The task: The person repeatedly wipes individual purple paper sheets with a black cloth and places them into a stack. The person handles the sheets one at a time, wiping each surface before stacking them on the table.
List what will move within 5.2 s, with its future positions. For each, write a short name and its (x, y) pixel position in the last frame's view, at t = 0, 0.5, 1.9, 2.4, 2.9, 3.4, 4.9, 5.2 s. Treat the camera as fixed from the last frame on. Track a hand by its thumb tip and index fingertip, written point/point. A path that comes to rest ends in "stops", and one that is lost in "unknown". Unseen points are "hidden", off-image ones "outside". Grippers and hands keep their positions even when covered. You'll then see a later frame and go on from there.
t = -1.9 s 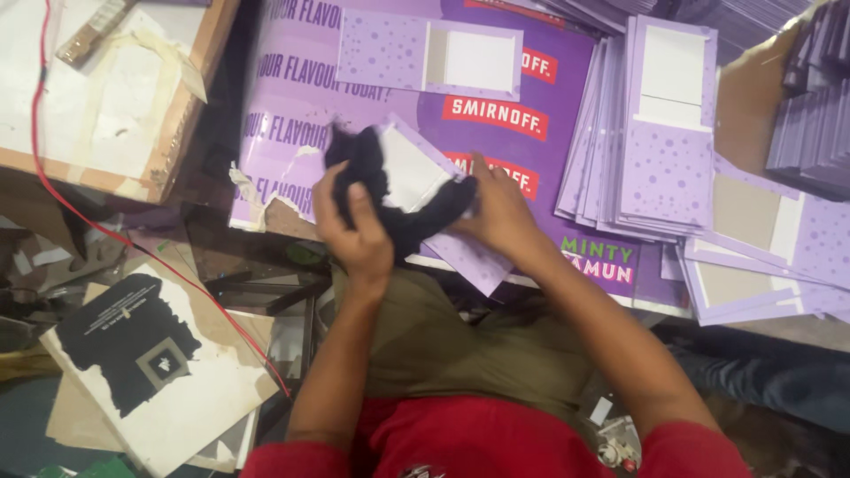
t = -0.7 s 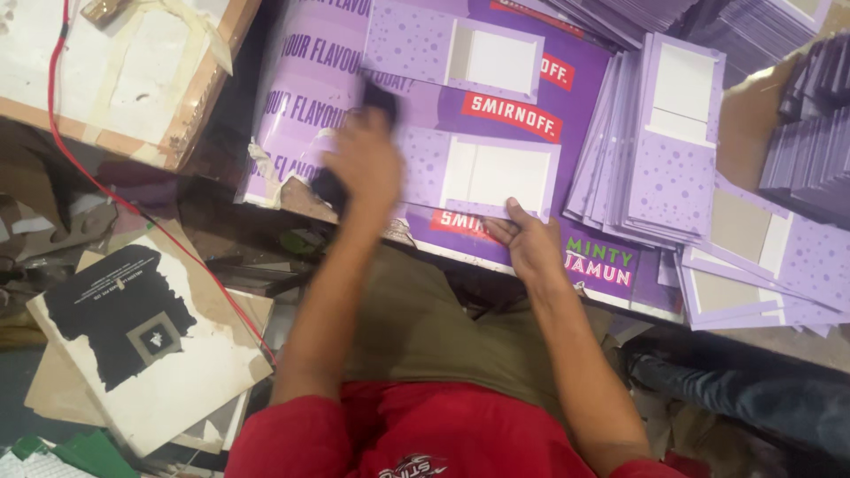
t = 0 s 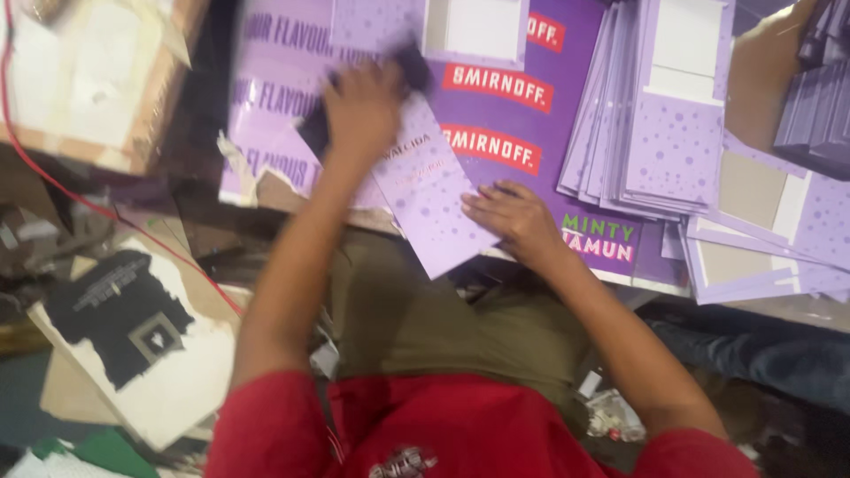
black cloth: (365, 93) (402, 313) (399, 308) (401, 311) (414, 311) (390, 212) (306, 81) (294, 77)
purple dotted paper sheet: (418, 179) (428, 171) outside outside outside outside outside hidden
purple dotted paper sheet: (680, 97) (680, 97) (691, 106) (690, 105) (717, 100) (460, 132) (533, 96) outside
left hand: (406, 84)/(386, 53) (414, 307)/(421, 301) (435, 258)/(451, 255) (439, 262)/(453, 259) (433, 254)/(454, 246) (413, 186)/(390, 154) (297, 33)/(279, 24) (280, 32)/(263, 31)
right hand: (487, 232)/(466, 211) (494, 219)/(485, 204) (677, 176)/(734, 113) (641, 162)/(737, 113) (702, 170)/(687, 151) (528, 163)/(540, 153) (581, 164)/(601, 145) (524, 17)/(539, 22)

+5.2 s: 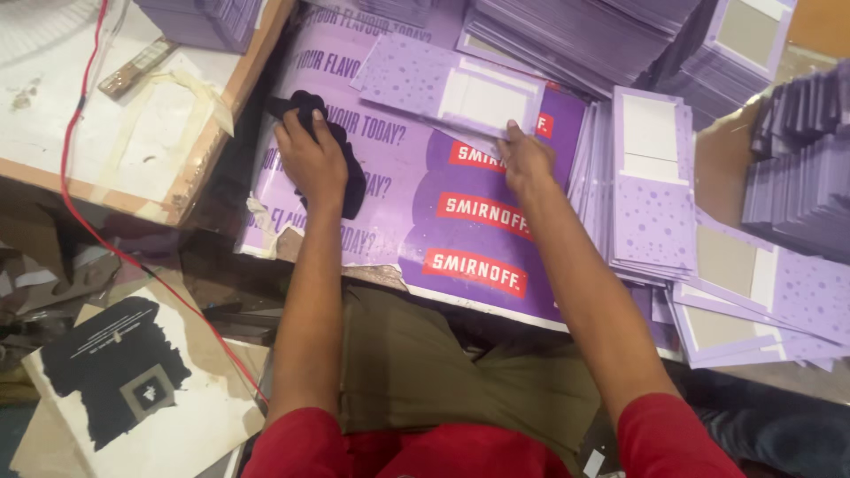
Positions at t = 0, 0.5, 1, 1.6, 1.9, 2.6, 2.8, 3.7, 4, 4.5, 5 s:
black cloth: (325, 149) (342, 149) (344, 150) (345, 150) (344, 152) (495, 237) (583, 267) (601, 250) (599, 227) (583, 223) (561, 219)
purple dotted paper sheet: (445, 85) (464, 93) stops
purple dotted paper sheet: (652, 179) (660, 181) (661, 189) (674, 190) (672, 185) (673, 185) (672, 184) (677, 162) (664, 136) (634, 157) (619, 158)
left hand: (320, 112)/(304, 111) (336, 111)/(322, 112) (336, 114)/(324, 116) (339, 114)/(326, 118) (340, 116)/(327, 119) (557, 231)/(558, 199) (669, 226)/(636, 194) (688, 187)/(631, 204) (672, 174)/(625, 192) (638, 159)/(628, 173) (610, 160)/(610, 174)
right hand: (522, 111)/(532, 115) (624, 230)/(700, 201) (636, 237)/(685, 233) (633, 237)/(746, 202) (633, 236)/(750, 198) (629, 235)/(752, 204) (636, 236)/(743, 210) (664, 217)/(733, 186) (678, 207)/(690, 170) (631, 207)/(639, 184) (619, 208)/(625, 185)

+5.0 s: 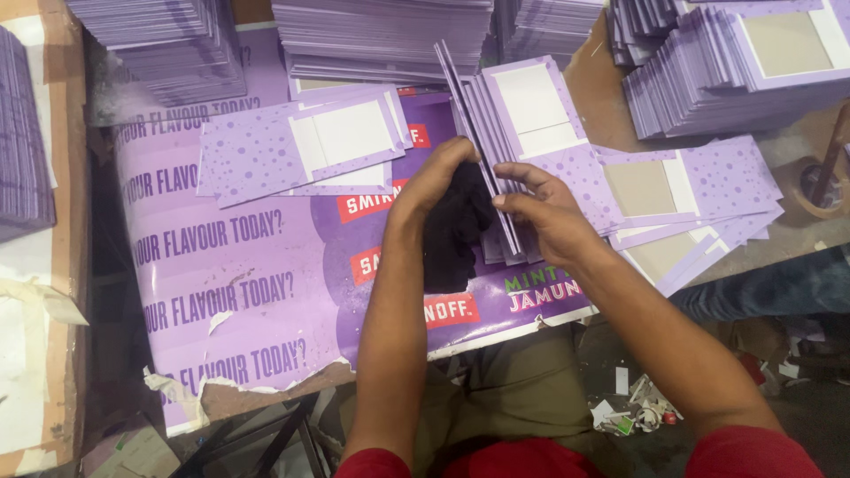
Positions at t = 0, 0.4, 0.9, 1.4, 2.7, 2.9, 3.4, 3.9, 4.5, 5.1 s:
black cloth: (457, 228) (458, 229) (462, 230) (461, 229) (469, 227) (469, 226) (460, 233) (342, 250) (335, 305) (120, 315)
purple dotted paper sheet: (477, 149) (479, 150) (488, 150) (488, 149) (496, 145) (494, 148) (484, 157) (414, 134) (377, 303) (339, 283)
purple dotted paper sheet: (483, 149) (487, 150) (497, 148) (499, 147) (534, 148) (534, 150) (548, 155) (543, 172) (536, 168) (536, 168)
left hand: (470, 149)/(479, 160) (477, 154)/(486, 157) (484, 155)/(489, 156) (489, 157)/(492, 154) (496, 156)/(490, 150) (496, 156)/(491, 148) (481, 163)/(480, 172) (410, 251)/(392, 240) (389, 296)/(373, 277) (189, 302)/(114, 300)
right hand: (499, 204)/(496, 174) (513, 201)/(509, 180) (524, 194)/(530, 189) (534, 193)/(559, 185) (518, 184)/(517, 159) (518, 184)/(529, 164) (575, 175)/(573, 149) (587, 161)/(554, 154) (453, 296)/(438, 292) (450, 330)/(421, 314)

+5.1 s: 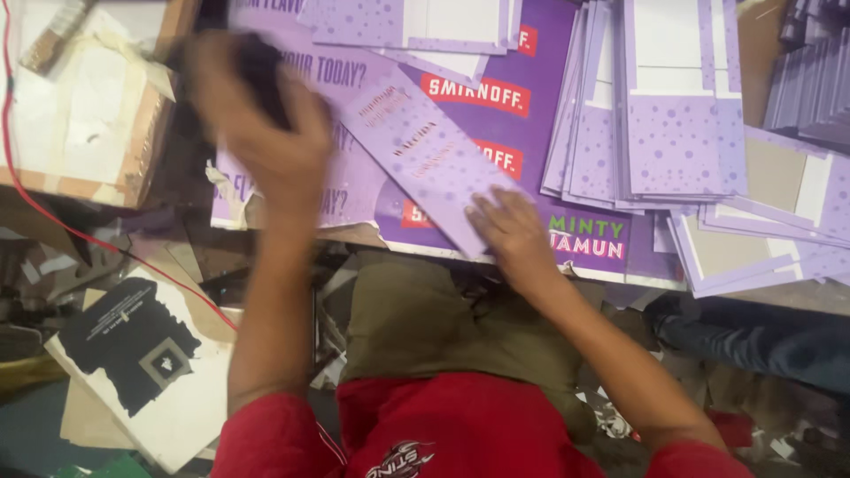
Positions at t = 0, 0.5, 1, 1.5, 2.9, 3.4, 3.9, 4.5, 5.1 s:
black cloth: (255, 80) (361, 61) (371, 73) (352, 137) (370, 96) (265, 97) (289, 93) (282, 103) (374, 142)
purple dotted paper sheet: (422, 153) (430, 169) (438, 174) (419, 191) (435, 187) (419, 65) (405, 28) stops
purple dotted paper sheet: (668, 93) (668, 93) (668, 93) (668, 93) (668, 93) (668, 93) (661, 108) (555, 44) (400, 194)
left hand: (306, 99)/(256, 63) (398, 93)/(388, 84) (411, 99)/(405, 89) (385, 152)/(373, 142) (404, 120)/(407, 105) (288, 82)/(273, 84) (307, 79)/(289, 80) (296, 84)/(276, 81) (413, 142)/(391, 125)
right hand: (498, 244)/(480, 216) (485, 254)/(480, 240) (494, 258)/(492, 246) (488, 257)/(489, 252) (495, 231)/(498, 216) (511, 141)/(515, 125) (626, 142)/(699, 113) (636, 91)/(651, 74) (403, 305)/(415, 228)

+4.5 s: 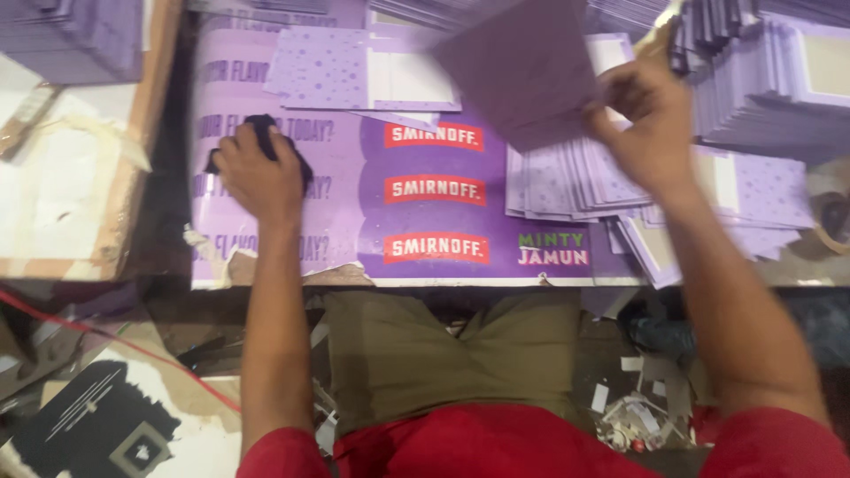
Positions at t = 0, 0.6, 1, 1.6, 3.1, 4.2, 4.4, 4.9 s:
black cloth: (262, 149) (356, 176) (317, 125) (235, 151) (251, 170) (262, 164) (259, 170) (476, 245)
purple dotted paper sheet: (518, 73) (388, 221) (388, 216) (425, 200) (354, 83) stops
purple dotted paper sheet: hidden (614, 113) (614, 113) (614, 113) (614, 113) (694, 109) (536, 173) (416, 211)
left hand: (274, 130)/(253, 129) (393, 171)/(370, 158) (356, 111)/(339, 96) (243, 147)/(225, 147) (286, 161)/(258, 162) (288, 159)/(263, 160) (283, 160)/(257, 160) (488, 261)/(486, 236)
right hand: (587, 105)/(597, 89) (402, 329)/(404, 252) (437, 281)/(410, 257) (477, 255)/(468, 236) (535, 99)/(558, 50) (740, 92)/(697, 87) (624, 167)/(545, 161) (495, 261)/(490, 232)

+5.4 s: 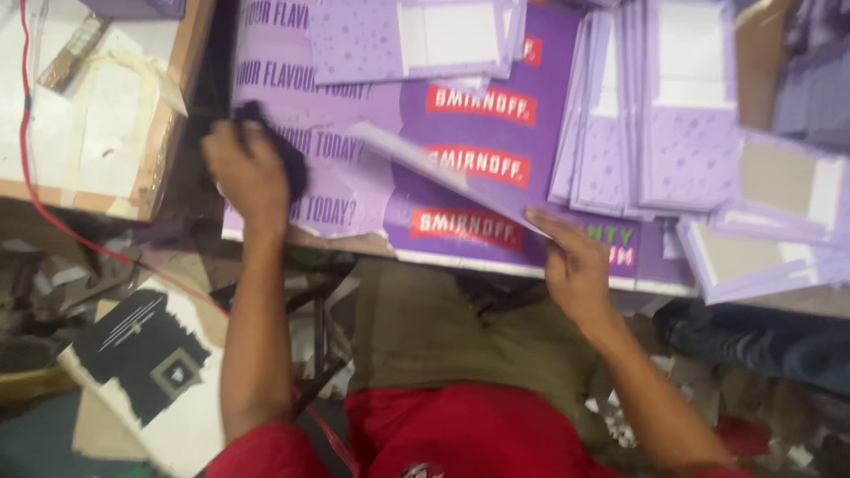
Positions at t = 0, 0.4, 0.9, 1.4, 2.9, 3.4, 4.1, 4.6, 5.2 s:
black cloth: (272, 153) (391, 187) (294, 230) (285, 228) (292, 110) (313, 105) stops
purple dotted paper sheet: (452, 179) (422, 184) (431, 177) (391, 56) hidden hidden hidden hidden hidden
purple dotted paper sheet: (691, 106) (691, 106) (691, 106) (691, 106) (431, 4) outside stops
purple dotted paper sheet: hidden hidden hidden hidden (696, 99) (705, 101) (748, 103) (697, 105) (679, 119)
left hand: (253, 125)/(239, 125) (395, 181)/(381, 155) (273, 213)/(265, 195) (263, 225)/(245, 209) (303, 96)/(279, 98) (316, 91)/(291, 88) stops
right hand: (556, 238)/(530, 206) (495, 232)/(476, 210) (360, 219)/(314, 124) (488, 122)/(498, 102) (556, 28)/(586, 12) (665, 128)/(733, 100) (723, 93)/(729, 73) (674, 118)/(710, 81) (631, 145)/(685, 148)

